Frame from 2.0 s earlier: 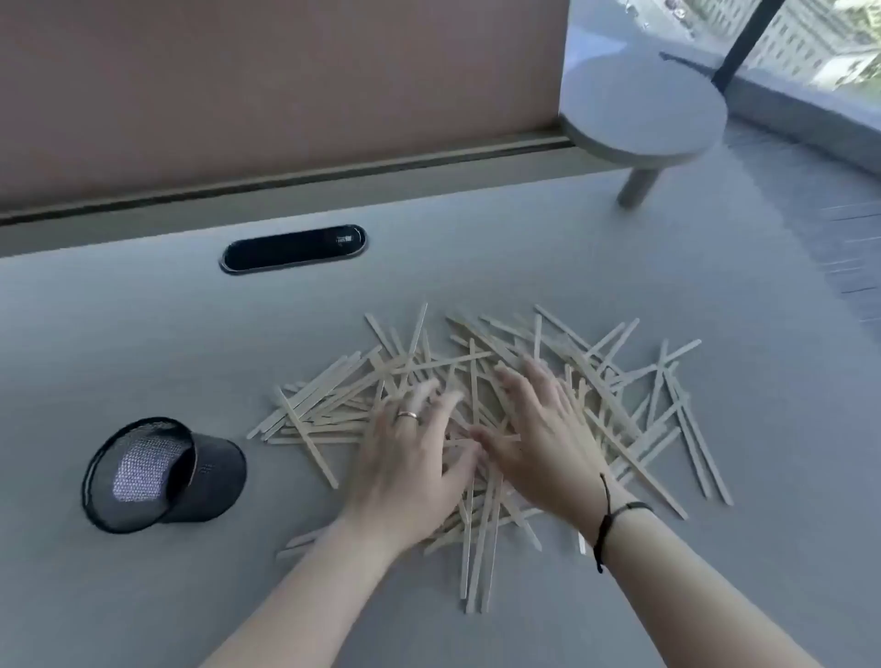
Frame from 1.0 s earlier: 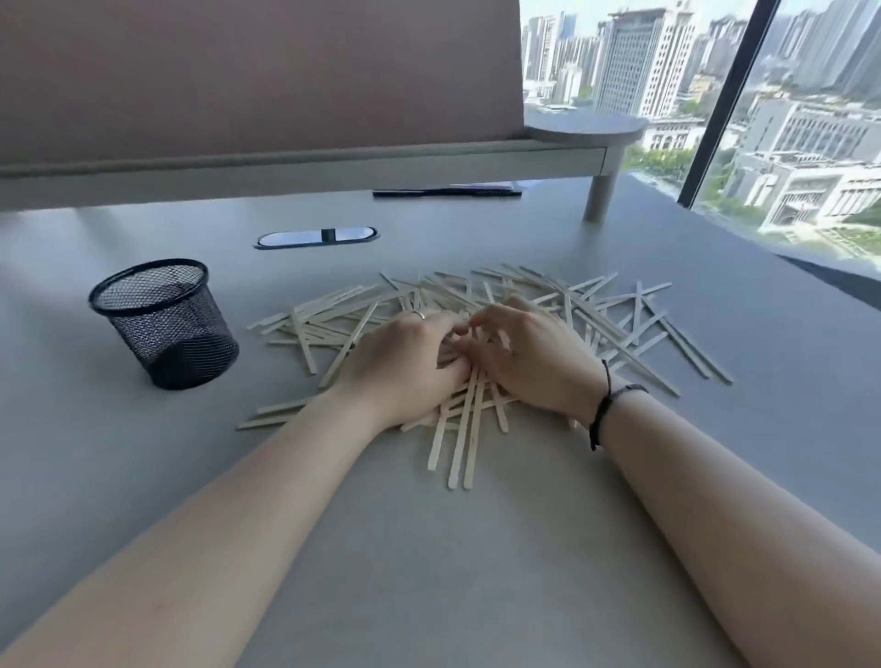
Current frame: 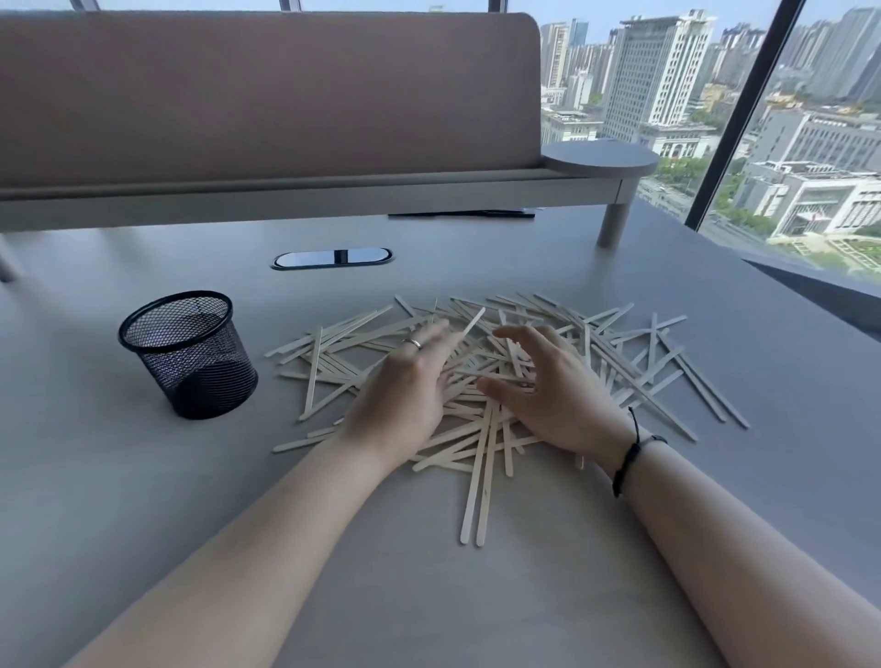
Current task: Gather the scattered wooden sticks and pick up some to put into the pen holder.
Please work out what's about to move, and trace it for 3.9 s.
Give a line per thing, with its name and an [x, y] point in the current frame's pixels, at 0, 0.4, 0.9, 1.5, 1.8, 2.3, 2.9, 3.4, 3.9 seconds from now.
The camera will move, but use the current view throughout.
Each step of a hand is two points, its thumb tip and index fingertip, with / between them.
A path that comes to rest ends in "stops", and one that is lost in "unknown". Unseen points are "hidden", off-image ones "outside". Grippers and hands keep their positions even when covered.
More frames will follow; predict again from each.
bunch of wooden sticks: hidden hidden hidden hidden hidden [383, 351] [354, 326] [323, 329] [267, 336]
left hand: [432, 376]/[458, 332] [480, 380]/[456, 335] [451, 435]/[434, 369] [403, 413]/[434, 384] [380, 402]/[420, 368] [404, 344]/[377, 356] [407, 334]/[341, 379] [354, 314]/[319, 373] [262, 284]/[296, 360]
right hand: [480, 378]/[494, 329] [512, 348]/[557, 322] [491, 371]/[531, 328] [489, 369]/[522, 327] [491, 362]/[521, 327] [493, 360]/[519, 328] [452, 400]/[464, 335] [411, 421]/[424, 401] [413, 412]/[422, 404]

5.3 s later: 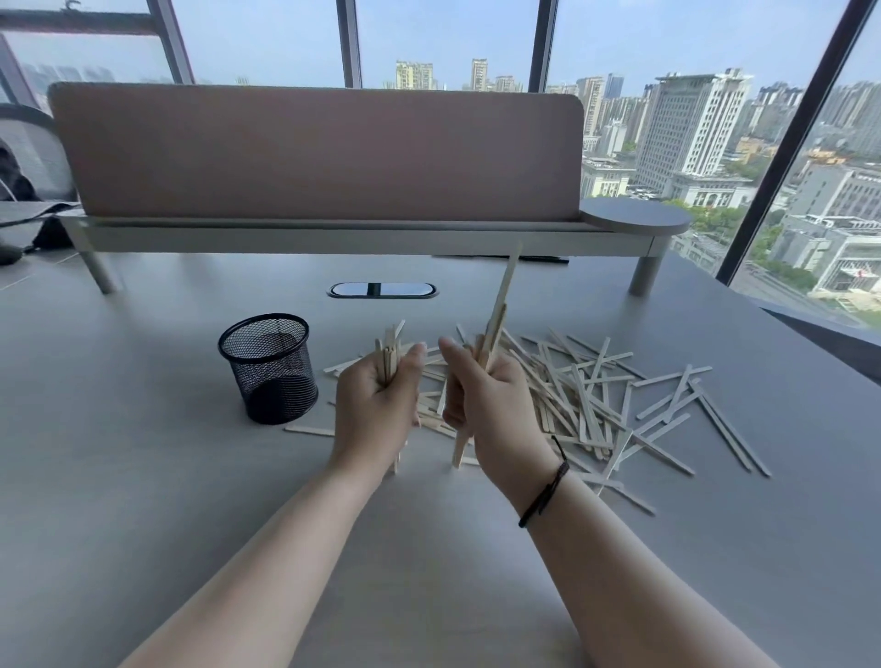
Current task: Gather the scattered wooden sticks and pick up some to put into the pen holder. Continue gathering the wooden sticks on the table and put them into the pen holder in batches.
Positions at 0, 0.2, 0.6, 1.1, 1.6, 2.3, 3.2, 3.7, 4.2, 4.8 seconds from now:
bunch of wooden sticks: [390, 393] [395, 398] [389, 402] [217, 264] [262, 352] [265, 354] [265, 354] [265, 354] [265, 354] hidden
bunch of wooden sticks: [479, 375] [469, 393] [458, 404] [274, 248] [292, 344] [283, 355] [283, 355] [283, 355] [283, 355] hidden
bunch of wooden sticks: hidden hidden hidden hidden hidden hidden hidden hidden [520, 437] [519, 411]
pile of loose wooden sticks: [551, 399] [551, 399] [551, 399] [551, 399] [551, 399] [513, 392] [520, 393] [516, 394] [510, 391] [535, 395]
left hand: [416, 344]/[400, 398] [417, 344]/[397, 397] [411, 332]/[394, 391] [212, 192]/[210, 240] [251, 245]/[237, 238] [453, 450]/[415, 367] [479, 428]/[482, 415] [486, 424]/[488, 410] [583, 493]/[537, 425] [559, 461]/[535, 376]
right hand: [438, 343]/[474, 386] [431, 359]/[468, 405] [415, 347]/[451, 398] [235, 165]/[255, 227] [267, 238]/[269, 259] [511, 408]/[547, 364] [511, 401]/[526, 375] [519, 401]/[519, 382] [513, 396]/[520, 361] [550, 366]/[552, 359]

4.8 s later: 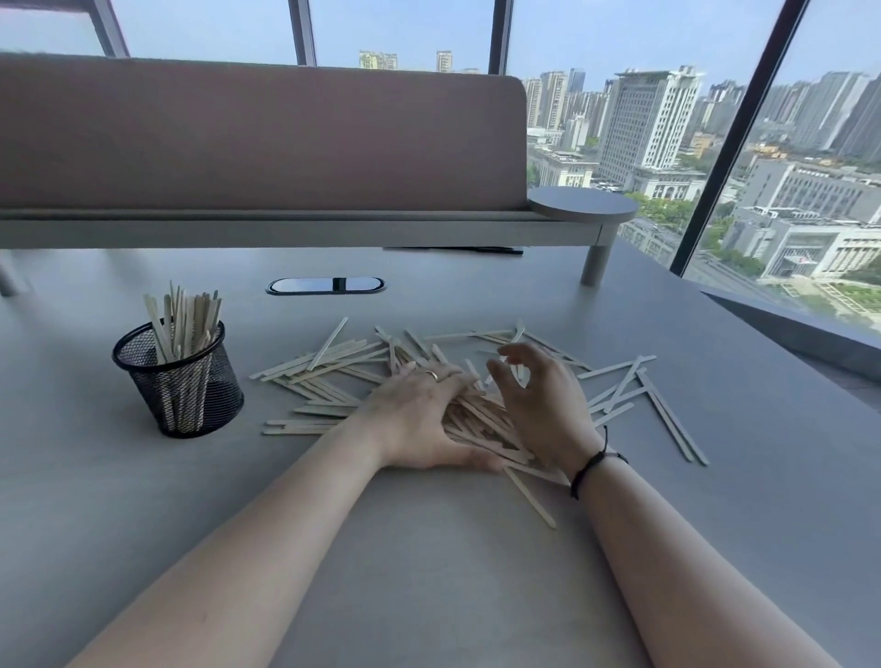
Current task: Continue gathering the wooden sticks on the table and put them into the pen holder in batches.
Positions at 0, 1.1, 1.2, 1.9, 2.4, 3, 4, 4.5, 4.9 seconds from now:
bunch of wooden sticks: [461, 410] [442, 402] [441, 401] [377, 320] [365, 305] [332, 334] [319, 400] [218, 385] [238, 387]
bunch of wooden sticks: hidden hidden hidden hidden hidden hidden [398, 415] [373, 399] [389, 401]
pile of loose wooden sticks: [475, 393] [455, 430] [455, 430] [446, 412] [444, 410] [445, 403] [522, 406] stops
left hand: [499, 462]/[479, 373] [483, 428]/[431, 402] [479, 424]/[430, 398] [392, 307]/[368, 354] [390, 300]/[367, 331] [366, 304]/[378, 336] [368, 363]/[335, 423] [248, 330]/[228, 394] [269, 335]/[246, 400]
right hand: [493, 361]/[497, 353] [526, 317]/[496, 359] [527, 317]/[494, 358] [419, 444]/[440, 373] [420, 438]/[448, 377] [427, 423]/[442, 395] [351, 446]/[397, 374] [307, 414]/[370, 383] [350, 403]/[398, 387]

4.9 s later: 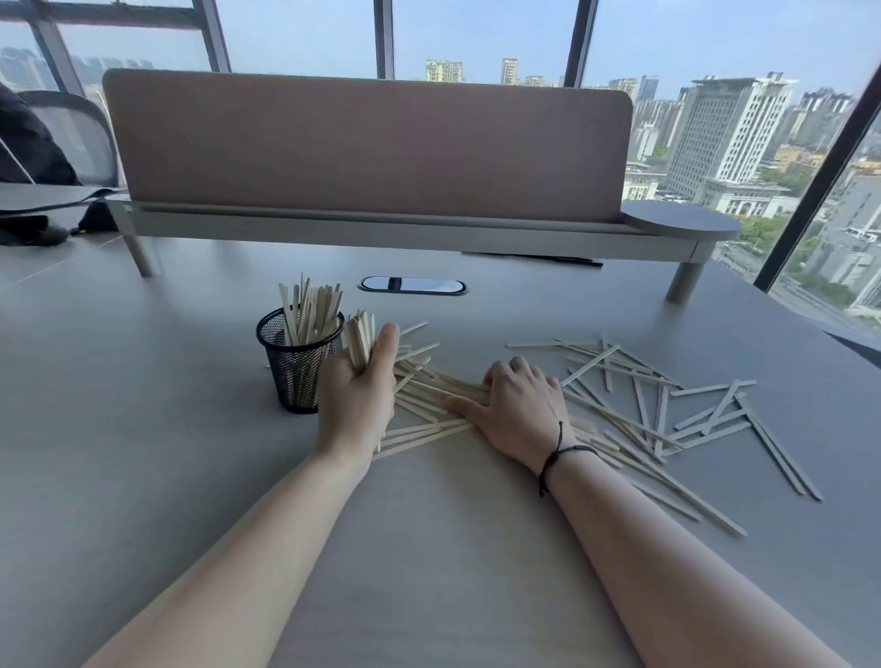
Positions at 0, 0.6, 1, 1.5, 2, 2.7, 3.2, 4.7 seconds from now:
bunch of wooden sticks: [365, 372] [380, 378] [385, 378] [383, 378] [376, 376] [397, 389] [402, 392] [272, 304]
bunch of wooden sticks: [482, 399] [498, 407] [500, 388] [501, 400] [507, 357] [499, 344] [492, 394] [304, 312]
left hand: [393, 328]/[371, 385] [412, 335]/[383, 394] [419, 337]/[387, 396] [417, 337]/[382, 392] [409, 330]/[385, 392] [429, 344]/[412, 399] [437, 350]/[422, 410] [280, 251]/[288, 282]
right hand: [447, 397]/[488, 387] [440, 399]/[493, 409] [449, 383]/[505, 390] [448, 405]/[510, 406] [494, 354]/[535, 372] [462, 331]/[488, 384] [457, 344]/[481, 394] [296, 244]/[301, 273]

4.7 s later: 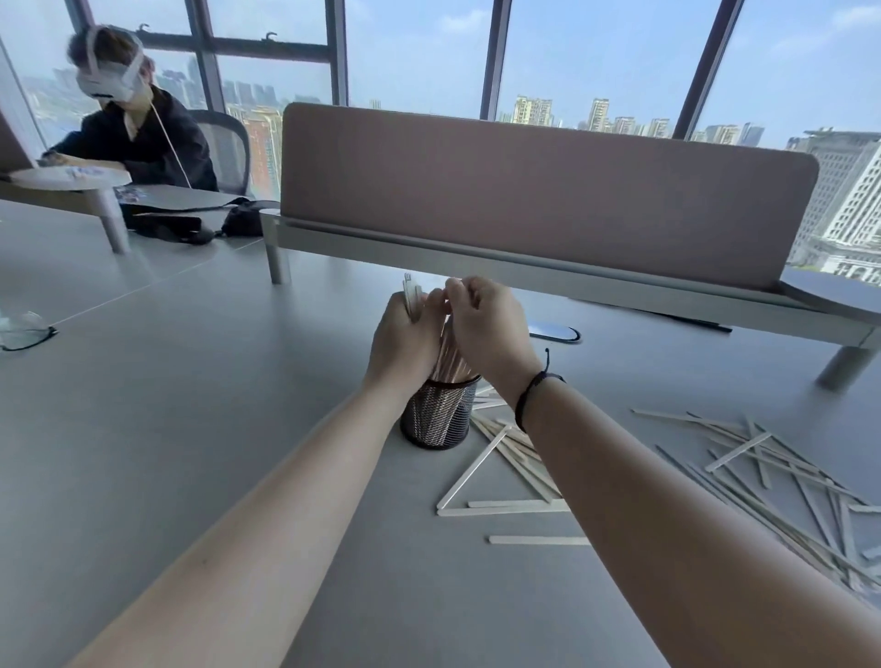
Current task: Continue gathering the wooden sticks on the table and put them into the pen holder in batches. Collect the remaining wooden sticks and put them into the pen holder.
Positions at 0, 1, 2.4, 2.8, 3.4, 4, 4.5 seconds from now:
bunch of wooden sticks: [420, 337] [444, 369] [444, 369] hidden hidden hidden hidden
bunch of wooden sticks: [452, 351] [462, 370] [462, 370] hidden hidden hidden hidden
bunch of wooden sticks: hidden hidden hidden hidden hidden [578, 562] [546, 542]
pile of loose wooden sticks: [750, 496] [750, 503] [699, 513] [698, 520] [695, 522] [706, 514] [641, 510]
left hand: [436, 287]/[434, 316] [558, 396]/[535, 359] [634, 450]/[567, 404] [644, 468]/[601, 434] [691, 577]/[638, 458] [641, 569]/[631, 474] [597, 506]/[606, 451]
right hand: [454, 282]/[452, 311] [503, 423]/[489, 404] [618, 482]/[616, 482] [636, 476]/[631, 481] [643, 469]/[646, 479] [789, 455]/[828, 451] [688, 471]/[701, 458]

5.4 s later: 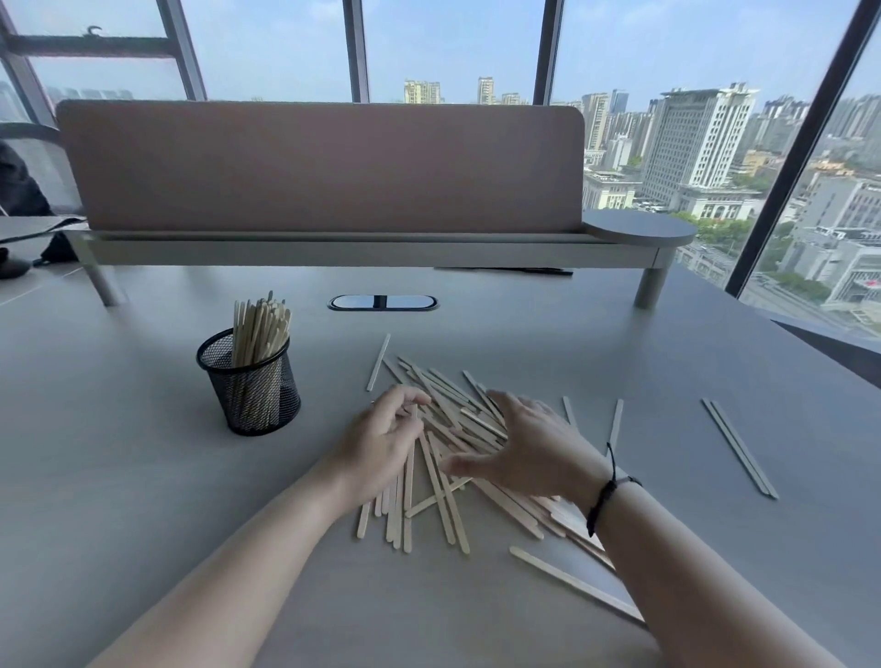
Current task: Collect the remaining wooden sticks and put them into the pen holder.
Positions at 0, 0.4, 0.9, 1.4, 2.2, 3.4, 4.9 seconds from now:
bunch of wooden sticks: [399, 482] [424, 483] [448, 484] [442, 484] [444, 481] [449, 396] [391, 385]
pile of loose wooden sticks: [482, 448] [494, 449] [502, 451] [488, 457] [496, 454] [501, 457] [467, 426]
left hand: [421, 415]/[432, 407] [483, 499]/[471, 422] [496, 480]/[458, 463] [482, 450]/[455, 456] [502, 531]/[475, 476] [478, 375]/[439, 409] [430, 373]/[383, 420]
right hand: [439, 464]/[485, 383] [460, 432]/[485, 382] [489, 419]/[496, 385] [461, 420]/[476, 397] [462, 416]/[486, 399] [530, 344]/[512, 371] [436, 441]/[492, 417]

